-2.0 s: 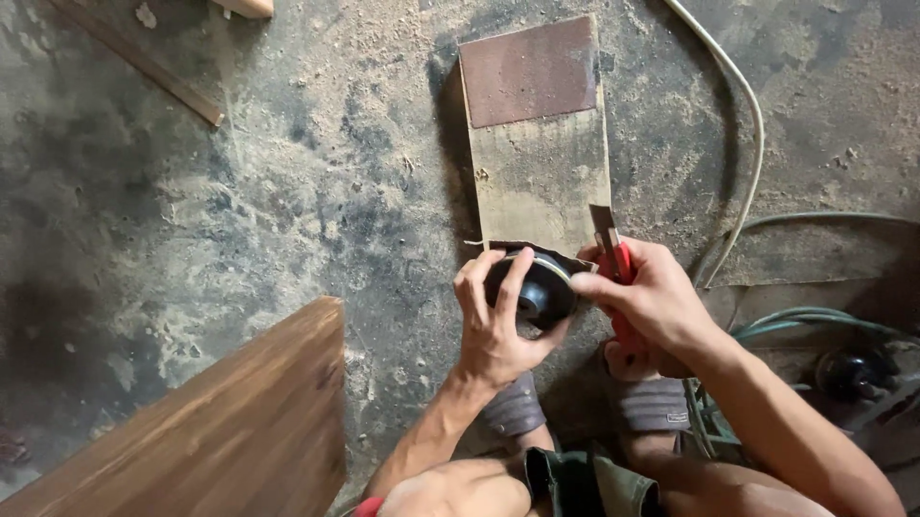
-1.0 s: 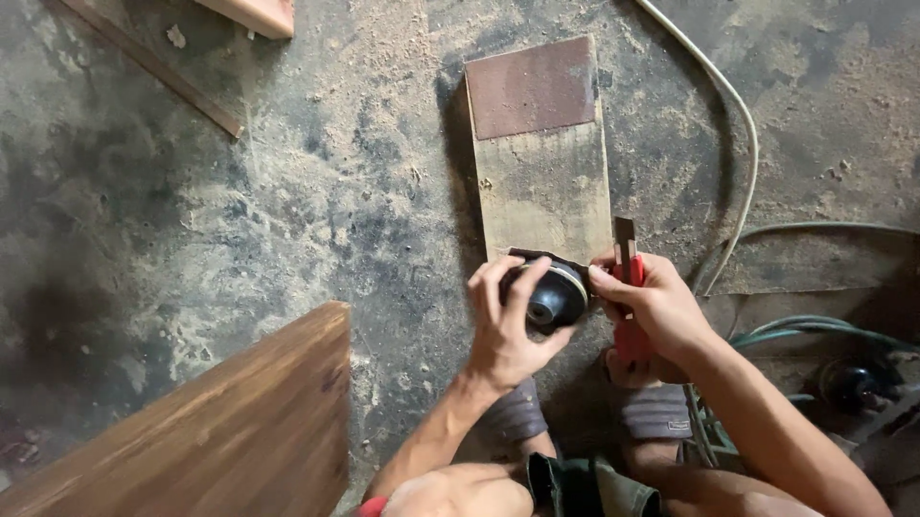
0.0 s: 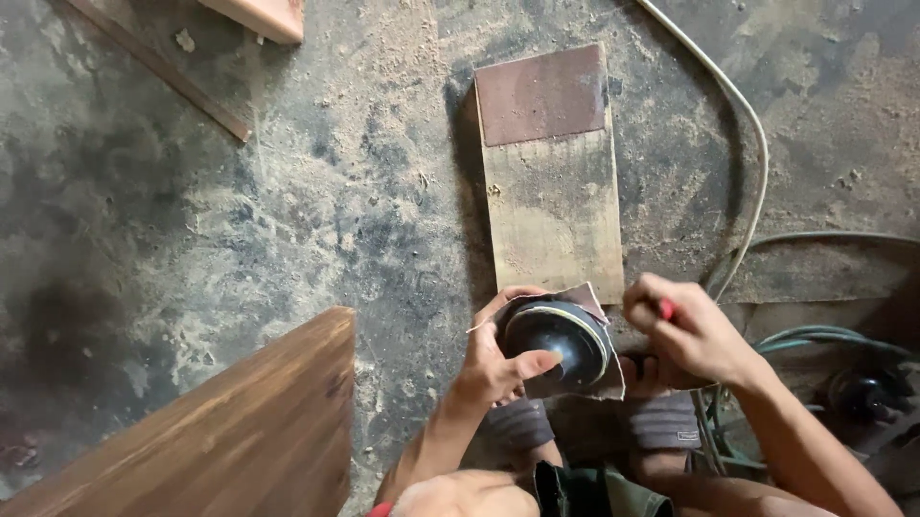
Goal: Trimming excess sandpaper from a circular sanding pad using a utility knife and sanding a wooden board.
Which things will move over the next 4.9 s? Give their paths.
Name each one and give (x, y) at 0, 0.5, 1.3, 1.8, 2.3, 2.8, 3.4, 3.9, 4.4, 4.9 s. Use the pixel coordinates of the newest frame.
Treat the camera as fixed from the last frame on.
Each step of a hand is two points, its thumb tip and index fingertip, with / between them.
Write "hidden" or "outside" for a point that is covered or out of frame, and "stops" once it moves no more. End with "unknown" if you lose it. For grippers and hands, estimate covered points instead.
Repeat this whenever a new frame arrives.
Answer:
black round sanding pad with sandpaper: (556, 346) (576, 368) (583, 378) (586, 379) (590, 376) (595, 380) stops
red utility knife: (661, 310) (651, 331) (660, 335) (653, 338) (650, 331) (649, 313) (650, 309) (644, 308) (646, 309) (645, 325)
left hand: (561, 370)/(553, 293) (575, 391)/(572, 319) (585, 414)/(579, 344) (591, 417)/(583, 351) (592, 416)/(582, 348) (602, 411)/(593, 349) (604, 414)/(592, 352) (602, 424)/(594, 359) stops
right hand: (628, 314)/(636, 325) (611, 338)/(629, 333) (602, 313)/(630, 334) (601, 297)/(632, 330) (600, 301)/(625, 326) (598, 302)/(627, 326) (595, 312)/(624, 329) (595, 311)/(631, 335) (598, 320)/(625, 332) (602, 309)/(635, 333)

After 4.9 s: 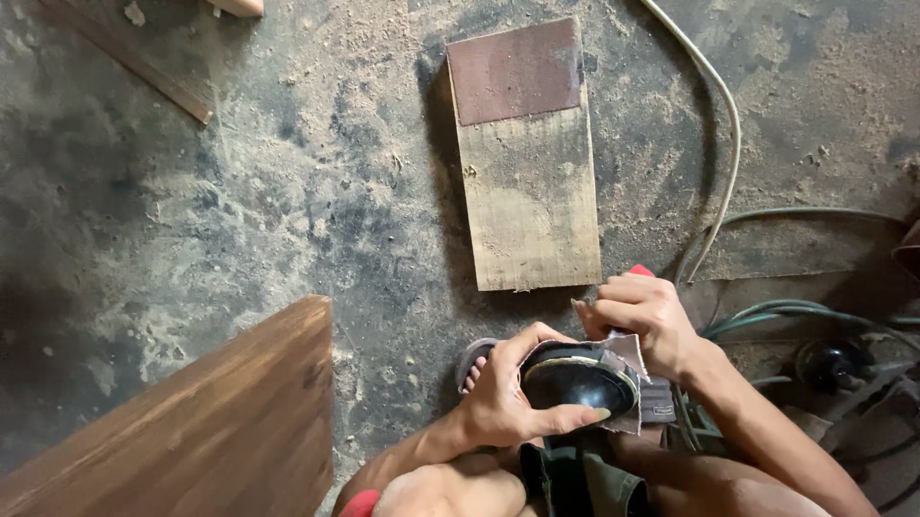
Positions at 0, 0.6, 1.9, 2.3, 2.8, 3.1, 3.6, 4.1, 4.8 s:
black round sanding pad with sandpaper: (578, 385) (582, 384) (585, 393) (587, 392) (585, 393) (585, 390) (555, 368) (525, 257) (540, 258)
red utility knife: (624, 325) (621, 328) (615, 334) (617, 339) (614, 339) (611, 335) (605, 311) (611, 270) (601, 268)
left hand: (587, 423)/(576, 357) (591, 418)/(577, 358) (595, 428)/(583, 360) (595, 427)/(584, 363) (597, 424)/(582, 365) (592, 423)/(577, 364) (557, 386)/(540, 330) (588, 301)/(562, 250) (621, 303)/(595, 280)
right hand: (582, 310)/(615, 333) (578, 329)/(603, 332) (583, 341)/(606, 336) (588, 347)/(605, 342) (577, 332)/(601, 337) (580, 336)/(599, 335) (581, 327)/(603, 321) (641, 259)/(612, 231) (619, 282)/(605, 253)

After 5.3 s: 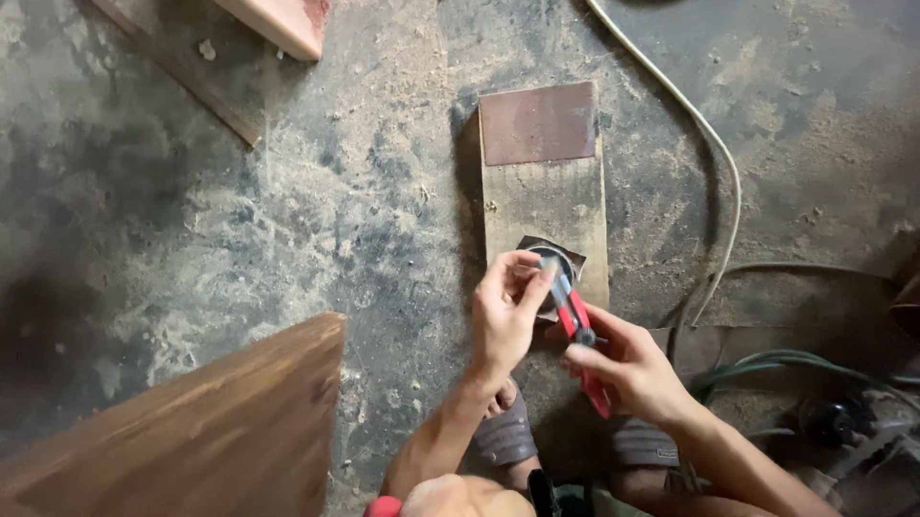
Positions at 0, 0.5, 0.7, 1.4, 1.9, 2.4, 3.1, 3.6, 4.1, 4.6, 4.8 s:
black round sanding pad with sandpaper: (548, 273) (548, 273) (548, 273) (548, 273) (548, 273) (534, 281) (550, 349) (567, 365) (561, 365) (563, 357) (562, 357)
red utility knife: (575, 327) (574, 330) (576, 325) (580, 327) (581, 326) (612, 309) (630, 343) (655, 330) (646, 344) stops
left hand: (559, 275)/(553, 266) (542, 270)/(539, 274) (539, 267)/(537, 274) (547, 274)/(541, 291) (550, 279)/(541, 297) (565, 300)/(513, 264) (538, 398)/(505, 290) (580, 413)/(583, 323) (582, 430)/(587, 351) (594, 425)/(591, 352) (593, 424)/(587, 353)
right hand: (579, 350)/(572, 301) (574, 368)/(567, 305) (581, 351)/(568, 312) (573, 350)/(576, 316) (579, 343)/(572, 321) (607, 315)/(624, 280) (613, 357)/(615, 334) (604, 332)/(628, 336) (593, 314)/(628, 340) stops

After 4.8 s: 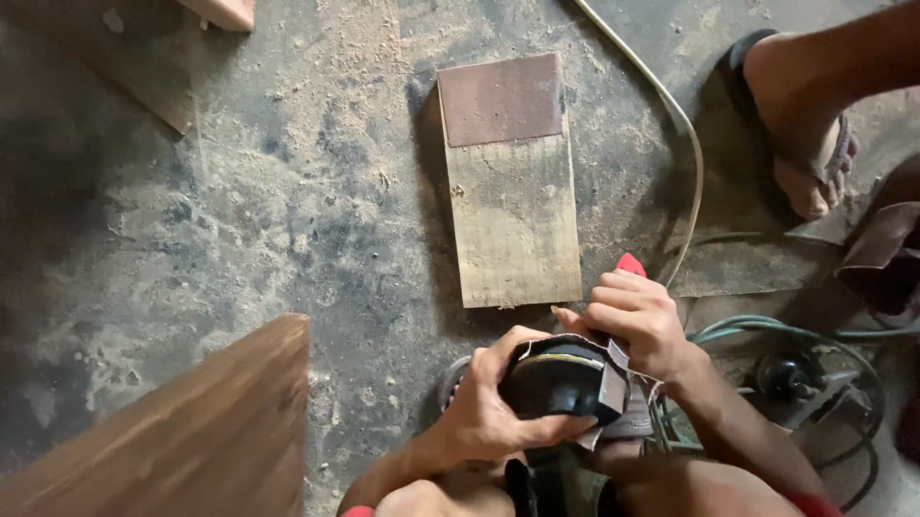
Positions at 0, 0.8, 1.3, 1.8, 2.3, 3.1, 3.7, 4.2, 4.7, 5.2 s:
black round sanding pad with sandpaper: (561, 385) (552, 389) (555, 391) (577, 375) (571, 371) (579, 361) (577, 360) (582, 366) (592, 391) (588, 379)
red utility knife: (620, 340) (603, 353) (602, 335) (593, 329) (598, 328) (596, 316) (602, 311) (610, 317) (612, 321) (606, 328)
left hand: (579, 430)/(566, 353) (577, 431)/(558, 356) (575, 442)/(546, 360) (589, 417)/(561, 345) (594, 415)/(562, 340) (592, 389)/(566, 322) (592, 393)/(563, 324) (591, 407)/(573, 334) (599, 429)/(584, 356) (600, 422)/(584, 350)
right hand: (564, 310)/(597, 333) (562, 350)/(550, 331) (549, 318)/(588, 335) (539, 303)/(581, 323) (548, 317)/(577, 324) (559, 308)/(583, 310) (579, 299)/(615, 311) (566, 308)/(591, 311) (566, 314)/(604, 316) (573, 325)/(587, 319)

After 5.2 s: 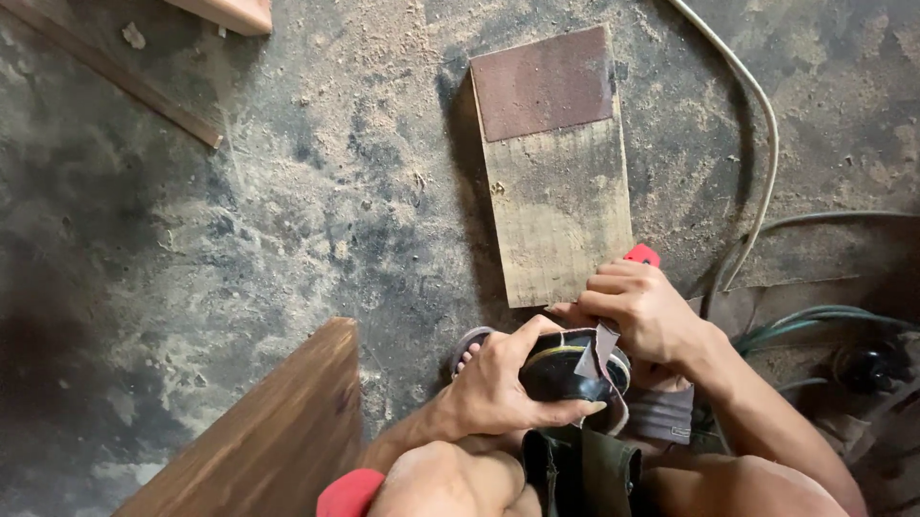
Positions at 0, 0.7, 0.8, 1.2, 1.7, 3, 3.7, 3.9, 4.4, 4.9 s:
black round sanding pad with sandpaper: (572, 371) (564, 347) (566, 348) (566, 342) (569, 348) (545, 354) (557, 359) (560, 362) (564, 356) (561, 363)
left hand: (585, 416)/(576, 344) (569, 423)/(563, 304) (582, 403)/(565, 304) (582, 373)/(563, 308) (573, 372)/(563, 312) (555, 383)/(530, 308) (574, 398)/(558, 323) (578, 409)/(563, 330) (578, 401)/(567, 338) (574, 402)/(565, 334)
right hand: (576, 322)/(591, 318) (572, 287)/(595, 311) (576, 278)/(605, 311) (575, 286)/(607, 312) (589, 323)/(596, 311) (578, 288)/(604, 313) (565, 295)/(595, 318) (567, 299)/(599, 322) (566, 318)/(590, 318) (559, 308)/(595, 327)

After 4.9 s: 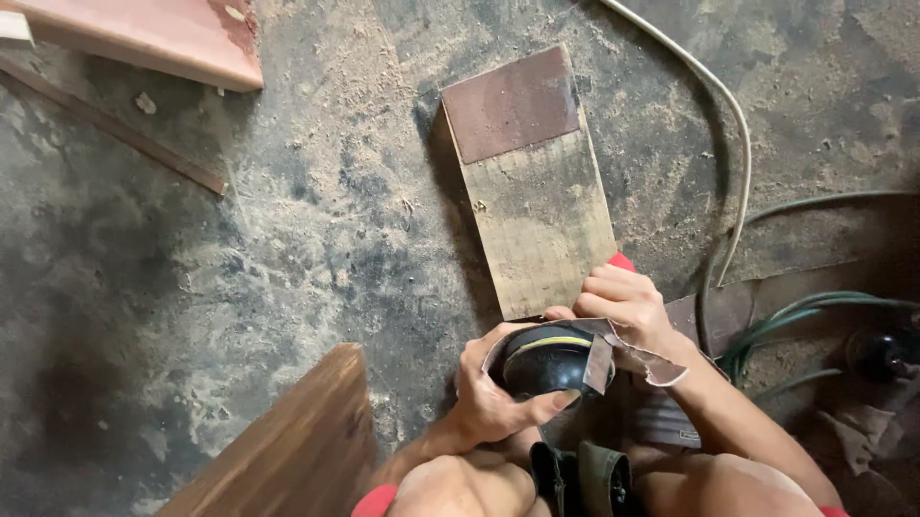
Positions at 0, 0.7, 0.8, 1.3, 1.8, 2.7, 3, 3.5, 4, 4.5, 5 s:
black round sanding pad with sandpaper: (551, 363) (543, 359) (544, 352) (553, 357) (560, 365) (552, 366) (553, 357) (569, 364) stops
red utility knife: (604, 336) (618, 318) (606, 320) (607, 321) (603, 334) (615, 314) (619, 314) (618, 323) (631, 327) stops
left hand: (566, 401)/(552, 333) (555, 391)/(533, 327) (556, 387)/(539, 322) (569, 397)/(556, 331) (576, 401)/(567, 334) (553, 393)/(551, 322) (555, 385)/(546, 319) (580, 401)/(575, 335) (581, 412)/(579, 346) stops
right hand: (549, 306)/(588, 321) (570, 292)/(601, 315) (565, 291)/(598, 311) (556, 287)/(596, 312) (567, 323)/(587, 321) (575, 288)/(601, 305) (577, 293)/(603, 310) (571, 296)/(608, 317) (586, 306)/(621, 317) (576, 318)/(606, 322) (572, 300)/(607, 317)

